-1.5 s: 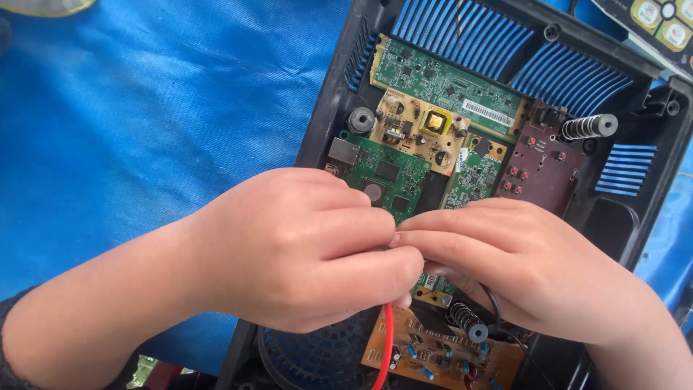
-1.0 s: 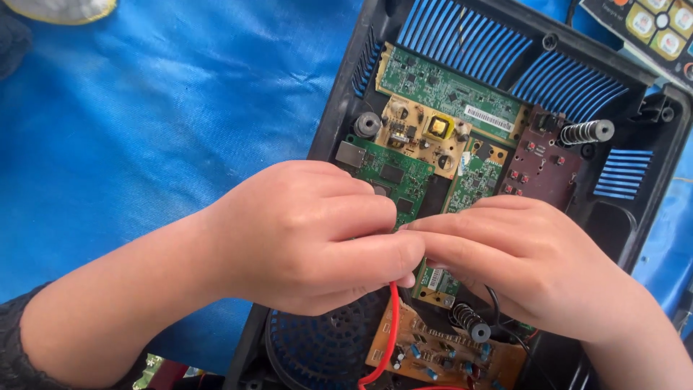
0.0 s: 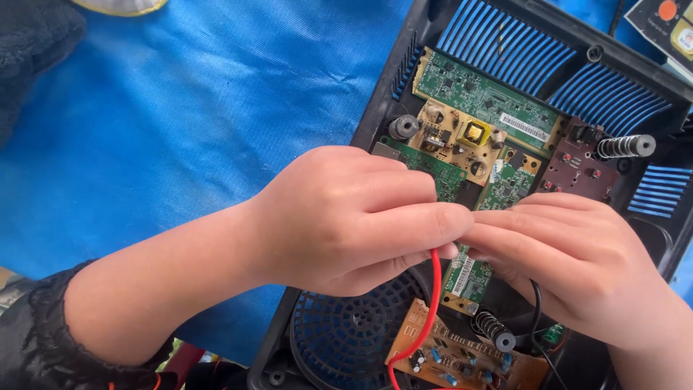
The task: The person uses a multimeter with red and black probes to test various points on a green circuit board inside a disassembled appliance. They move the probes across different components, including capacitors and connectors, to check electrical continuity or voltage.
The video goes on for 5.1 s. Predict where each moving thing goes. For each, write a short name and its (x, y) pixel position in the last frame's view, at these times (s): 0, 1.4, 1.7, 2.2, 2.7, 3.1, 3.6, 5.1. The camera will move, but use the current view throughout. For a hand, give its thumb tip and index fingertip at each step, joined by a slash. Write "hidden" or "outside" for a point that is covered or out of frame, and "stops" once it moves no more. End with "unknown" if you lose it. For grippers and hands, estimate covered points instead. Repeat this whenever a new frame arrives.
red multimeter probe with lead: (435, 258) (432, 255) (433, 257) (428, 251) (429, 257) (433, 257) (434, 256) (415, 207)
black multimeter probe with lead: (536, 290) (545, 278) (546, 278) (545, 276) (446, 200) (446, 201) (446, 200) (466, 184)
left hand: (443, 240)/(455, 222) (449, 235)/(460, 214) (449, 235)/(456, 217) (441, 219)/(461, 210) (445, 220)/(455, 222) (450, 218)/(453, 223) (454, 224)/(463, 214) (452, 229)/(489, 216)
right hand: (485, 259)/(462, 228) (497, 242)/(468, 214) (499, 242)/(470, 214) (500, 235)/(470, 208) (506, 233)/(469, 206) (499, 236)/(468, 204) (505, 234)/(469, 206) (502, 213)/(491, 185)

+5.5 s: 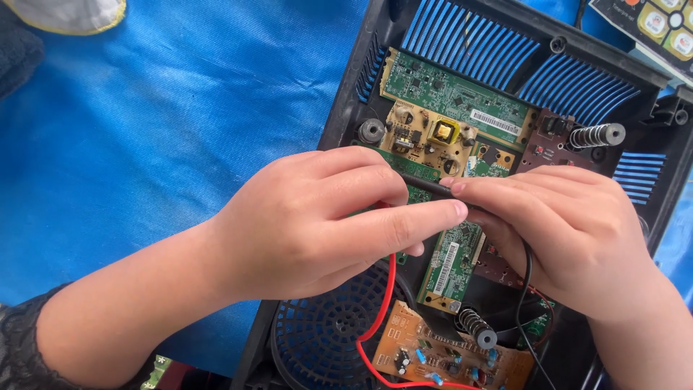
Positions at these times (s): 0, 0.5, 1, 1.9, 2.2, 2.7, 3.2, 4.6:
red multimeter probe with lead: (383, 206) (387, 213) (388, 216) stops
right hand: (472, 213)/(458, 184) (473, 213)/(452, 187) (483, 203)/(449, 183) (485, 202)/(451, 182) (477, 218)/(449, 190) (479, 211)/(450, 190) stops

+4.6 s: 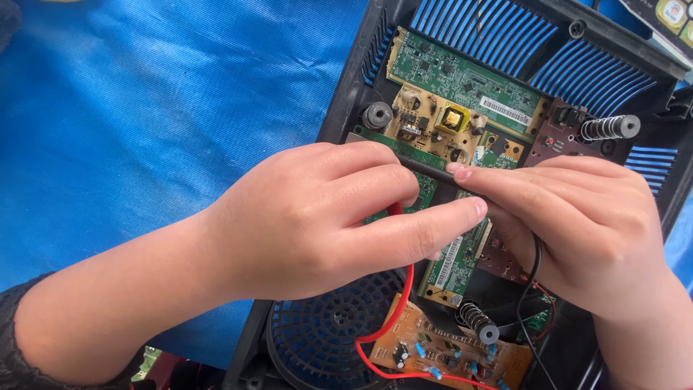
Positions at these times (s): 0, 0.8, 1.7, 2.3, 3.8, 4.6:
left hand: (422, 212)/(473, 209) (421, 214)/(465, 212) (423, 218)/(473, 212) (429, 212)/(468, 203) (432, 210)/(464, 198) (431, 222)/(468, 203)

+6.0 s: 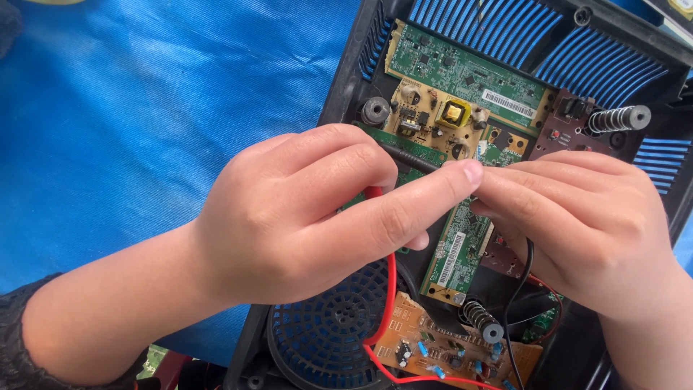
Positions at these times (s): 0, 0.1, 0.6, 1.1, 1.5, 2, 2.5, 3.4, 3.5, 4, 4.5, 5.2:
red multimeter probe with lead: (374, 192) (373, 192) (377, 197) (379, 203) (376, 201) (378, 193) (378, 196) (384, 181) (388, 189) (391, 197) (389, 215) (407, 167)
black multimeter probe with lead: (424, 166) (424, 166) (430, 169) (431, 170) (430, 168) (433, 167) (437, 164) (444, 162) (441, 167) (441, 176) (427, 191) (524, 127)
left hand: (429, 187)/(464, 172) (428, 188)/(466, 171) (430, 199)/(468, 181) (426, 217)/(474, 190) (427, 217)/(467, 183) (434, 193)/(465, 177) (427, 198)/(467, 185) (422, 205)/(460, 183) (420, 222)/(460, 205) (414, 204)/(465, 205) (440, 215)/(474, 213) (414, 207)/(450, 200)
right hand: (501, 206)/(477, 182) (504, 206)/(474, 182) (495, 194)/(470, 180) (493, 200)/(467, 181) (491, 199)/(468, 178) (502, 187)/(472, 176) (506, 192)/(470, 171) (499, 191)/(470, 167) (487, 194)/(466, 172) (496, 213)/(472, 188) (480, 217)/(456, 193) (560, 174)/(577, 146)

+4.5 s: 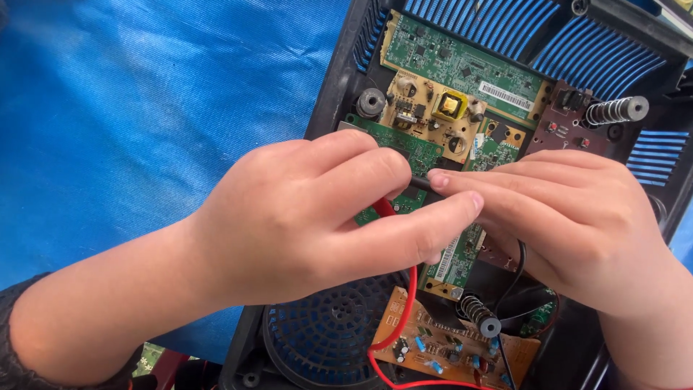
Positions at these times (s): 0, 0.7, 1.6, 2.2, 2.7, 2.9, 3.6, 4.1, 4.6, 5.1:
red multimeter probe with lead: (383, 207) (401, 157) (415, 129) (431, 131) (399, 219) (402, 215) (405, 207) (411, 171) (411, 181) (410, 185)
black multimeter probe with lead: (422, 184) (520, 118) (475, 133) (467, 130) (459, 134) (458, 131) (464, 133) stops
left hand: (435, 207)/(470, 203) (408, 199)/(445, 191) (406, 180)/(455, 161) (426, 185)/(471, 164) (432, 183)/(480, 154) (431, 184)/(479, 149) (420, 171)/(473, 150) (419, 165)/(452, 134) (418, 165)/(444, 151) (415, 169)/(444, 150)
right hand: (476, 209)/(452, 186) (557, 166)/(574, 137) (508, 163)/(500, 145) (522, 168)/(492, 136) (514, 163)/(484, 132) (518, 166)/(484, 134) (523, 163)/(498, 135) (518, 162)/(485, 145) (501, 167)/(489, 145) (518, 179)/(484, 144)

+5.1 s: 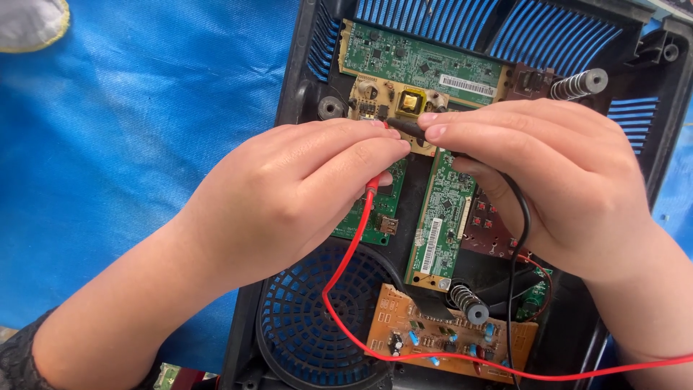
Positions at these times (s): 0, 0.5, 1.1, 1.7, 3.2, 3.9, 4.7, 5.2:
red multimeter probe with lead: (374, 183) (376, 190) (380, 191) (384, 208) (385, 27) (392, 78) (391, 92) (388, 91)
black multimeter probe with lead: (416, 131) (421, 134) (415, 134) (411, 147) (517, 92) (477, 117) (475, 113) (474, 120)
left hand: (377, 167)/(400, 146) (374, 174)/(403, 146) (378, 176)/(408, 147) (392, 181)/(393, 170) (382, 13)/(406, 3) (403, 88)/(433, 59) (394, 71)/(441, 64) (399, 81)/(438, 65)
right hand: (469, 165)/(439, 136) (469, 165)/(443, 142) (460, 165)/(433, 150) (461, 180)/(435, 169) (591, 91)/(565, 73) (521, 146)/(503, 128) (518, 153)/(510, 121) (515, 156)/(505, 127)

